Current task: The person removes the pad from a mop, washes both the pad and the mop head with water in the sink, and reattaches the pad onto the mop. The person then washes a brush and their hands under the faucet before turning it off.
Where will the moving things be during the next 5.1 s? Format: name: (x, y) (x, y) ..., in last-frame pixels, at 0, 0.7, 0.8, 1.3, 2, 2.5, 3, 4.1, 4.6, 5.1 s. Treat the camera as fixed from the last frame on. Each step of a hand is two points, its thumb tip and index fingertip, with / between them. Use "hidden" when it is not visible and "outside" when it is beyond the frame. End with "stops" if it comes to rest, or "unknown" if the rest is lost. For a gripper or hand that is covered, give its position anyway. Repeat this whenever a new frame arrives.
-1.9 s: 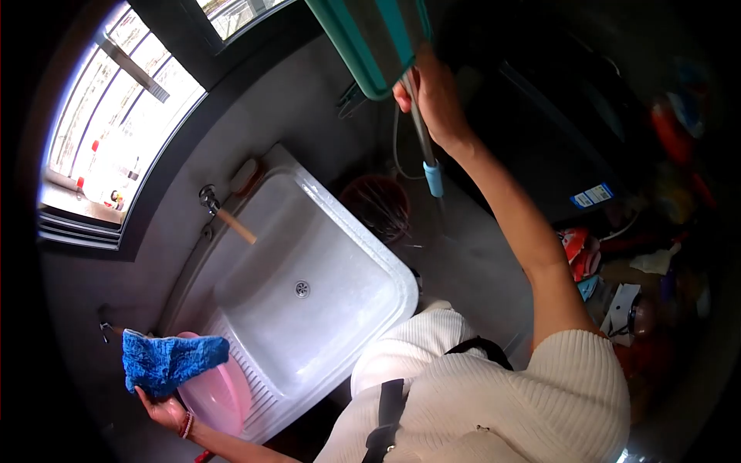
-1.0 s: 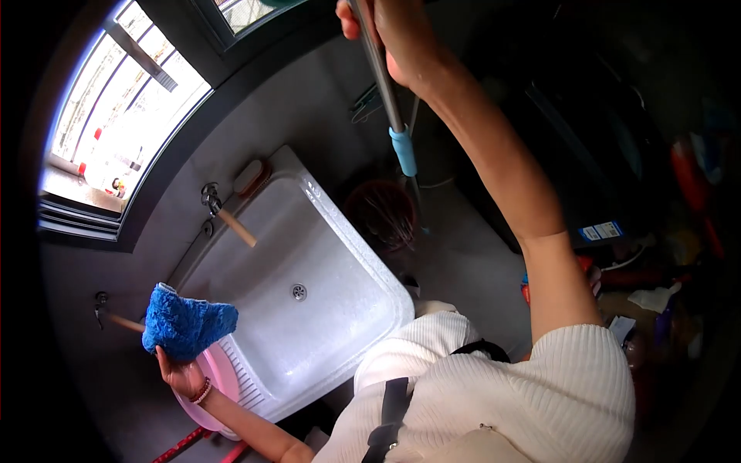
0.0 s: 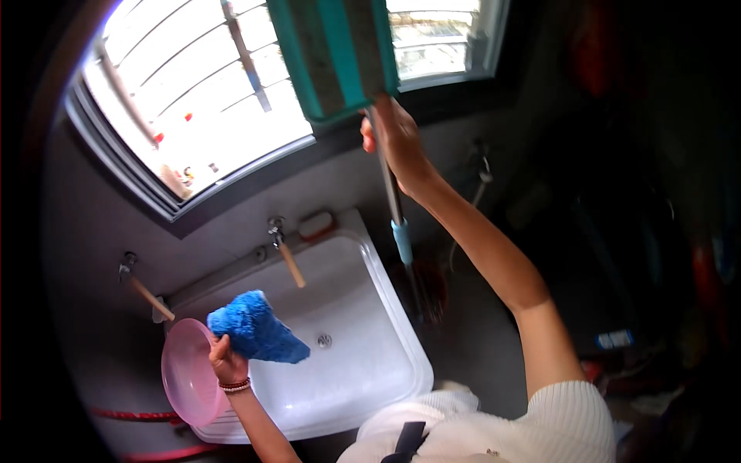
teal flat mop with metal pole: (386, 174) (355, 138) (353, 139) (336, 133) stops
blue fluffy mop pad: (257, 330) (263, 328) (265, 328) (271, 329) (274, 326) (292, 310) (272, 296) (280, 309) (301, 263) (287, 231)
left hand: (224, 336)/(220, 313) (239, 331)/(234, 308) (241, 330)/(237, 307) (257, 331)/(255, 314) (265, 337)/(263, 314) (285, 347)/(291, 320) (246, 293)/(248, 283) (238, 303)/(237, 272) (240, 244)/(247, 242) (230, 284)/(235, 295)
right hand: (385, 91)/(362, 114) (347, 77)/(344, 97) (342, 81)/(347, 95) (286, 189)/(285, 181) (219, 119)/(232, 108) (277, 278)/(281, 283) (259, 285)/(252, 260) (287, 267)/(279, 256) (307, 225)/(300, 221) (296, 186)/(291, 181)

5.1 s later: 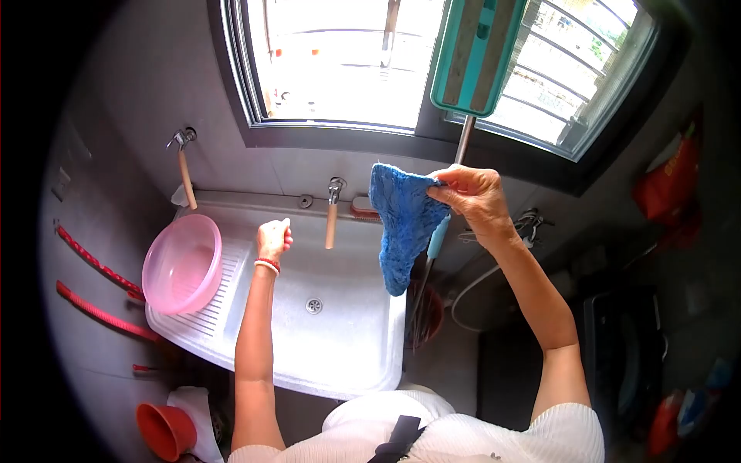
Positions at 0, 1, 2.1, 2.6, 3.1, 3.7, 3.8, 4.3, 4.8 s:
teal flat mop with metal pole: (463, 145) (463, 145) (463, 145) (464, 159) (454, 168) (444, 176) (445, 179) (455, 198) (481, 221)
blue fluffy mop pad: (404, 220) (513, 19) (481, 20) (471, 30) (481, 34) (497, 41) (499, 40) (534, 34) (569, 55)
left hand: (290, 221)/(289, 232) outside outside outside unknown
right hand: (432, 192)/(429, 184) outside outside outside unknown

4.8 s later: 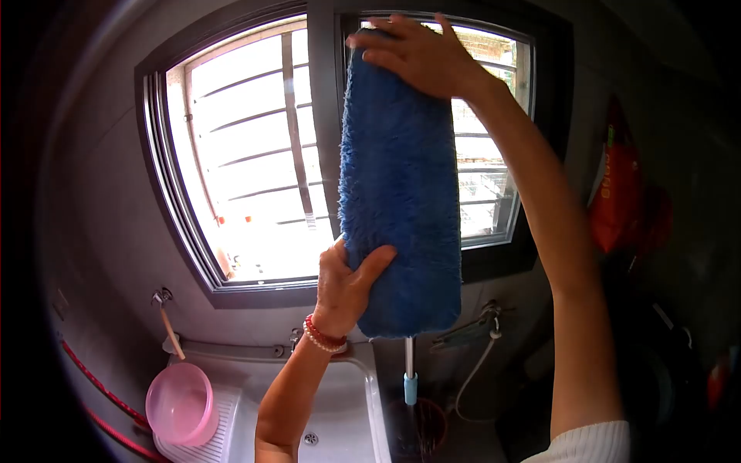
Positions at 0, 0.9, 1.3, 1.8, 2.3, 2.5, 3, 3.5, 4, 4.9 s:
teal flat mop with metal pole: (410, 354) (412, 351) (413, 350) (417, 339) (428, 340) (402, 350) outside hidden hidden (110, 372)
blue fluffy mop pad: (402, 185) (407, 263) (408, 293) (405, 312) (413, 265) (387, 255) (159, 420) hidden hidden (73, 320)

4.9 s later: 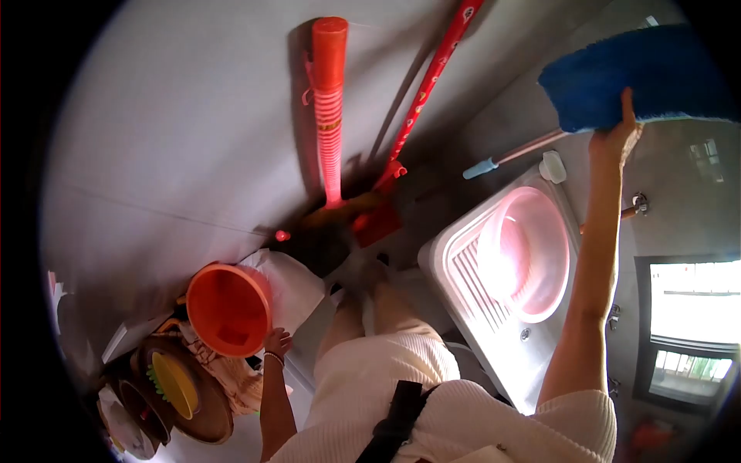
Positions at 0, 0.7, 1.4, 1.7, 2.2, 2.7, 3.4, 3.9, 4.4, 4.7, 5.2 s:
teal flat mop with metal pole: (530, 146) (513, 121) (512, 118) (523, 116) (523, 116) (523, 116) (523, 116) (523, 116) (523, 116) (523, 116) hidden
blue fluffy mop pad: (637, 79) (574, 62) (571, 57) (570, 61) (570, 61) (570, 61) (570, 61) (570, 61) (570, 61) (570, 61) hidden
left hand: (282, 329)/(281, 329) (295, 301)/(302, 304) (304, 300)/(305, 300) (311, 279)/(317, 282) (575, 227)/(587, 221) (570, 324)/(569, 337) (558, 382)/(554, 394) (584, 348)/(580, 358) (588, 344)/(585, 345) (560, 338)/(558, 340) (563, 329)/(561, 332)
right hand: (624, 88)/(636, 86) (559, 79)/(556, 73) (548, 73)/(550, 83) (576, 115)/(565, 113) (670, 367)/(677, 326) (562, 410)/(555, 386) (548, 432)/(547, 422) (571, 384)/(575, 384) (572, 380)/(574, 379) (601, 356)/(603, 354) (617, 326)/(614, 331)

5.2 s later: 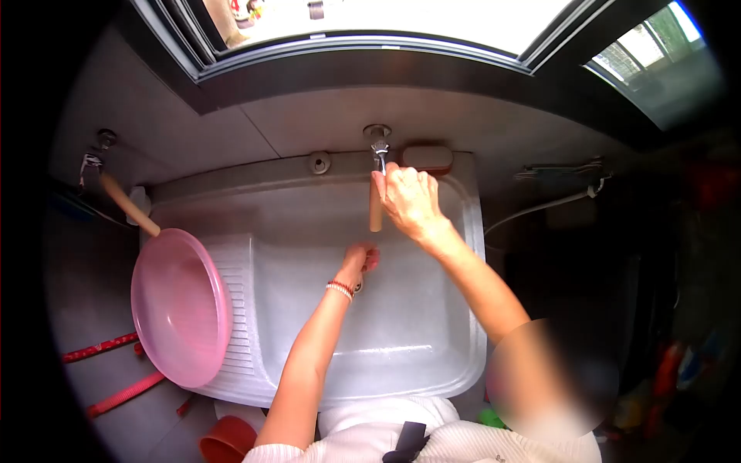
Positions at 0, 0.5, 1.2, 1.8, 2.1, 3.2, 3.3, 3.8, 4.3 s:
red and white scrub brush: (427, 159) (427, 159) (427, 159) (427, 159) (427, 159) (427, 159) (427, 159) (427, 159) (386, 253)
chrome faucet lever: (381, 156) (399, 152) stops
left hand: (371, 243)/(375, 248) (394, 226)/(396, 233) (388, 229)/(388, 235) (396, 241)/(386, 239) (384, 237)/(383, 236) (365, 215)/(366, 218) (370, 216)/(369, 218) (385, 254)/(378, 239) (334, 300)/(333, 294)
right hand: (378, 176)/(396, 184) (396, 221)/(390, 226) (339, 257)/(336, 258) (370, 234)/(371, 234) (364, 227)/(362, 224) (353, 241)/(348, 247) (348, 251)/(349, 256) (425, 201)/(434, 177) (388, 240)/(392, 231)

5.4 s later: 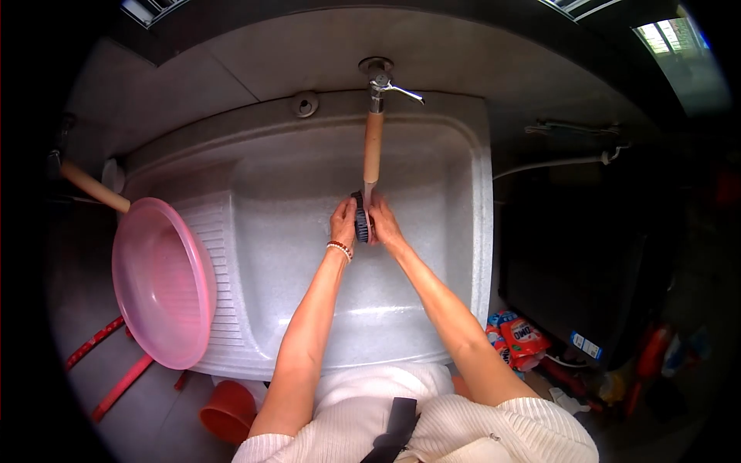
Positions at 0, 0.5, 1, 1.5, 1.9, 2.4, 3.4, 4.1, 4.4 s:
red and white scrub brush: (364, 220) (388, 214) (374, 220) (379, 207) (376, 204) (376, 204) (287, 281) (357, 288) (296, 210)
left hand: (352, 199)/(354, 199) (334, 203)/(338, 206) (345, 206)/(347, 204) (362, 219)/(362, 217) (369, 215)/(365, 209) (366, 214)/(363, 210) (253, 326)/(249, 314) (234, 303)/(256, 290) (235, 299)/(258, 288)
right hand: (372, 204)/(371, 193) (396, 201)/(393, 194) (382, 204)/(383, 196) (391, 193)/(391, 189) (388, 191)/(384, 191) (388, 188)/(385, 189) (292, 286)/(271, 273) (355, 296)/(333, 280) (298, 228)/(285, 206)

